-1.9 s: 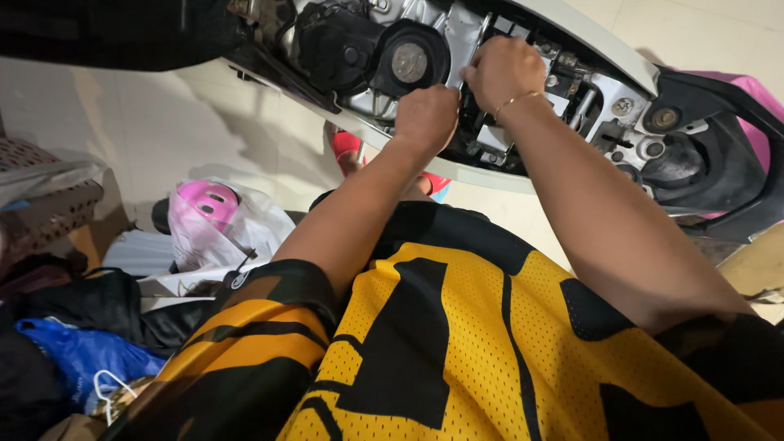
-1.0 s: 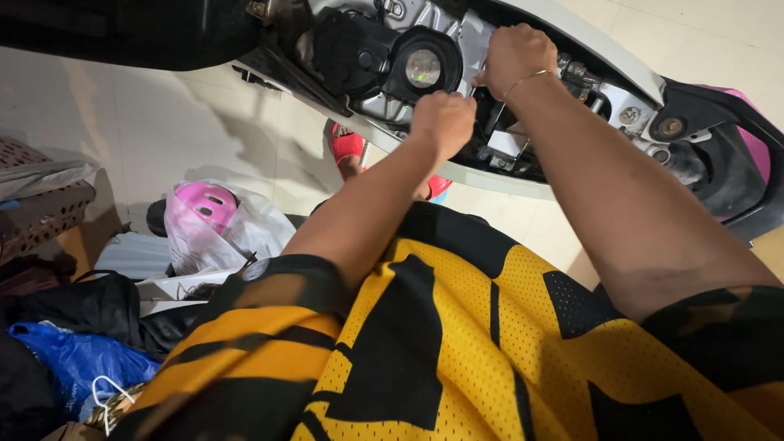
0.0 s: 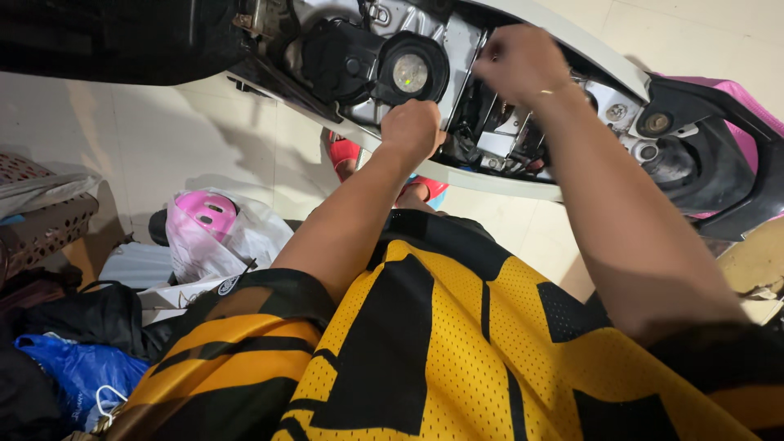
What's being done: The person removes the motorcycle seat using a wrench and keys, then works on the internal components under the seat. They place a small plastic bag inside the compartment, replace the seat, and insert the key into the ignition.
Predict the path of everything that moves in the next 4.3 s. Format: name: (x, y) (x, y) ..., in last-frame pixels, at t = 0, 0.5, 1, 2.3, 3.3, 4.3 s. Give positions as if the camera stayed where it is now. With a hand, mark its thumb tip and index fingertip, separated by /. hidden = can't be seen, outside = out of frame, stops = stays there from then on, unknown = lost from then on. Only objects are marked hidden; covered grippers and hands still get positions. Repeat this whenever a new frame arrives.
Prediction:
bunch of keys: (494, 53) (541, 151) (528, 165) (330, 158) (339, 319) outside
left hand: (443, 138)/(429, 125) (440, 123)/(465, 75) (445, 124)/(461, 89) (330, 180)/(326, 142) (305, 324)/(325, 317) outside
right hand: (482, 69)/(492, 63) (541, 144)/(532, 123) (525, 159)/(516, 139) (335, 157)/(327, 142) (350, 322)/(340, 306) outside

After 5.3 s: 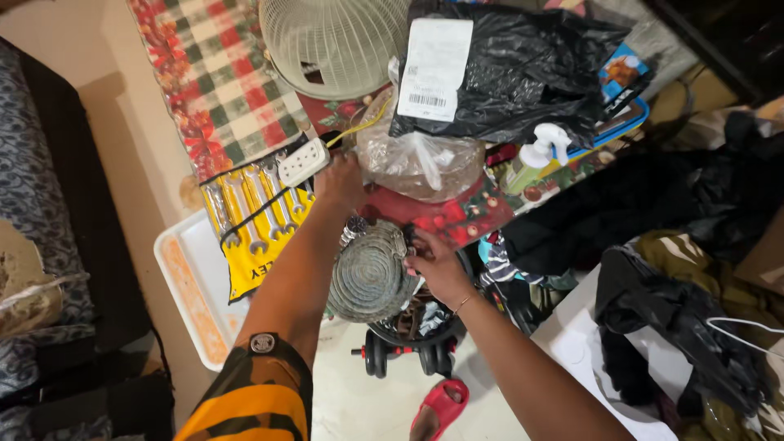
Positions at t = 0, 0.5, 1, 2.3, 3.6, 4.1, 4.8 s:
small clear plastic bag with printed paper: hidden hidden hidden (476, 294) outside outside outside
left hand: (370, 193)/(347, 158) (351, 172)/(348, 168) (346, 167)/(348, 158) (350, 176)/(354, 168) outside outside outside
right hand: (407, 259)/(412, 231) (404, 279)/(410, 238) (417, 280)/(428, 243) (500, 305)/(497, 291) outside outside outside

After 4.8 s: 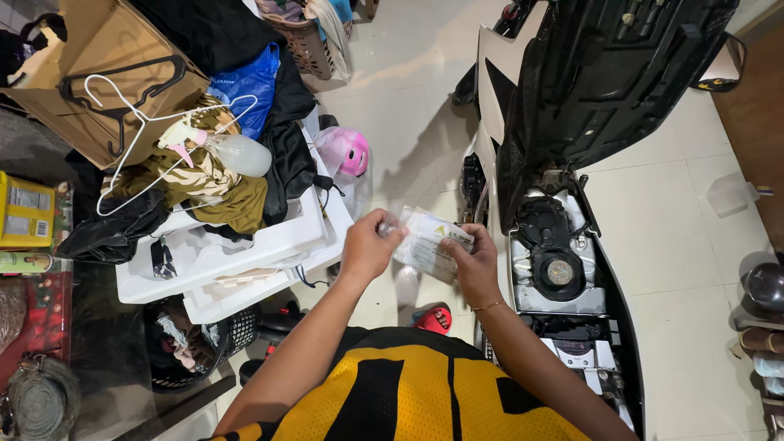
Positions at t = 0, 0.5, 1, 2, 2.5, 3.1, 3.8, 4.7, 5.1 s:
small clear plastic bag with printed paper: (429, 243) (428, 236) (425, 234) (497, 269) (636, 311) (574, 279) (577, 271) (578, 314) (578, 310)
small folded white paper packet: hidden hidden hidden hidden (572, 266) (551, 290) (555, 294) (555, 294) hidden
left hand: (404, 231)/(392, 224) (407, 234)/(395, 221) (408, 230)/(398, 222) (489, 267)/(487, 256) (544, 268)/(557, 257) (542, 296)/(547, 280) (554, 272)/(558, 265) (562, 301)/(564, 292) (554, 319)/(567, 311)
right hand: (446, 241)/(456, 235) (440, 235)/(452, 233) (436, 229)/(447, 226) (529, 278)/(535, 272) (666, 320)/(671, 318) (600, 301)/(600, 287) (589, 282)/(602, 260) (594, 320)/(603, 304) (595, 313)/(601, 297)

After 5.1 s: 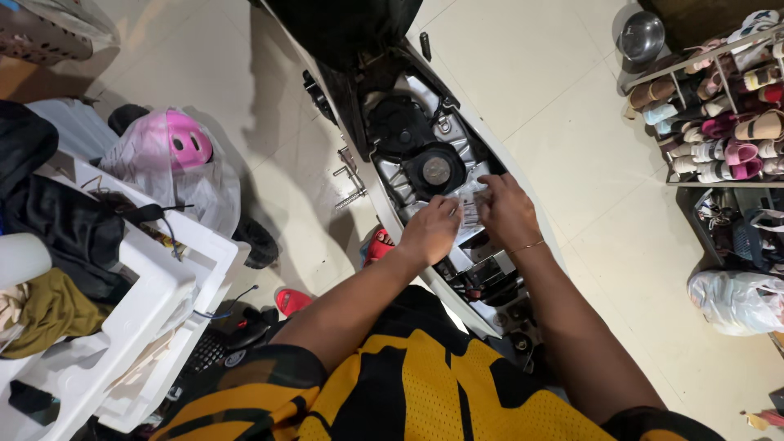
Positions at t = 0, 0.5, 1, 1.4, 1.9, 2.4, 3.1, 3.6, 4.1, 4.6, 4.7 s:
black motorcycle seat: (343, 27) (343, 27) (343, 27) (343, 27) (343, 27) (343, 27) (342, 13) outside (531, 266) (483, 252) (489, 253)
small clear plastic bag with printed paper: (468, 208) (461, 218) (479, 205) (488, 227) (471, 202) (469, 212) (452, 224) (448, 236) hidden hidden hidden
left hand: (451, 228)/(461, 212) (460, 251)/(455, 225) (472, 245)/(457, 221) (450, 224)/(448, 212) (463, 231)/(466, 198) (470, 244)/(472, 209) (303, 3)/outside (310, 40)/outside (369, 204)/(374, 173) (423, 283)/(449, 245) (468, 310)/(493, 279)
right hand: (484, 203)/(483, 184) (473, 203)/(470, 183) (516, 191)/(513, 169) (503, 212)/(496, 184) (483, 193)/(487, 171) (480, 228)/(480, 220) (457, 231)/(467, 217) (475, 226)/(475, 220) outside/(577, 385) (521, 363)/(506, 346) (515, 372)/(495, 351)

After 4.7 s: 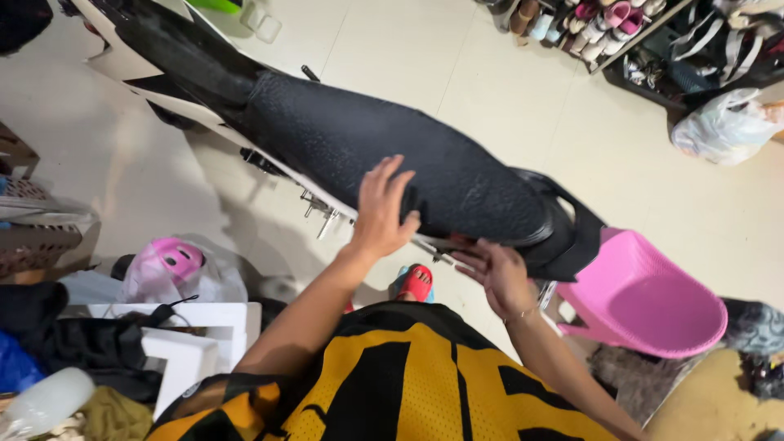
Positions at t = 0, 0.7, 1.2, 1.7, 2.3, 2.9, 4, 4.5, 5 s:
left hand: (413, 213)/(408, 173) (498, 185)/(500, 165) (454, 194)/(446, 175) (404, 216)/(369, 202) (348, 260)/(331, 248) (267, 315)/(254, 304) (253, 305)/(257, 297) (277, 251)/(271, 246) (238, 328)/(238, 327)
right hand: (484, 243)/(465, 241) (517, 177)/(509, 189) (523, 215)/(549, 183) (508, 206)/(536, 184) (384, 194)/(396, 142) (345, 216)/(377, 156) (335, 189)/(368, 170) (312, 216)/(323, 185) (248, 320)/(224, 299)

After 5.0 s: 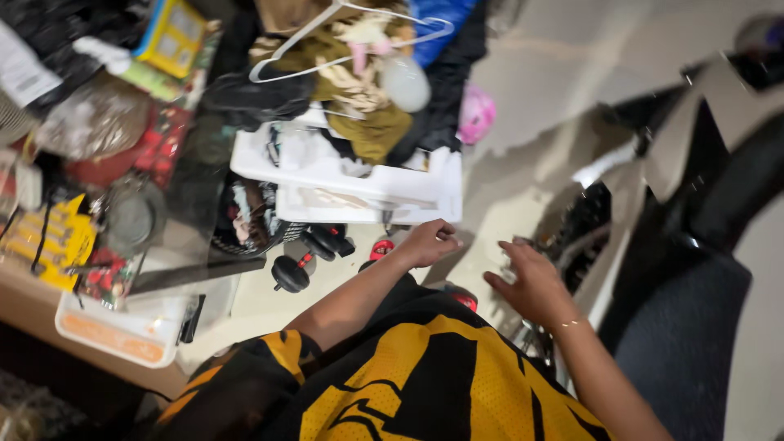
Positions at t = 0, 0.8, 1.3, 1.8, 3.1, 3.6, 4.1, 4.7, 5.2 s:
bunch of keys: hidden hidden (134, 176) hidden (443, 176) (663, 246) (710, 224) (783, 200) (736, 233)
left hand: (460, 244)/(450, 232) (333, 204)/(337, 200) (148, 177)/(129, 177) (170, 177)/(142, 170) (439, 166)/(446, 178) (638, 239)/(639, 247) (740, 213)/(723, 219) (756, 155)/(737, 162) (701, 203)/(678, 196)
right hand: (489, 279)/(502, 246) (360, 249)/(371, 225) (263, 231)/(264, 204) (306, 247)/(310, 227) (468, 184)/(455, 182) (732, 268)/(702, 253) (714, 229)/(698, 228) (783, 197)/(780, 208) (740, 237)/(737, 248)

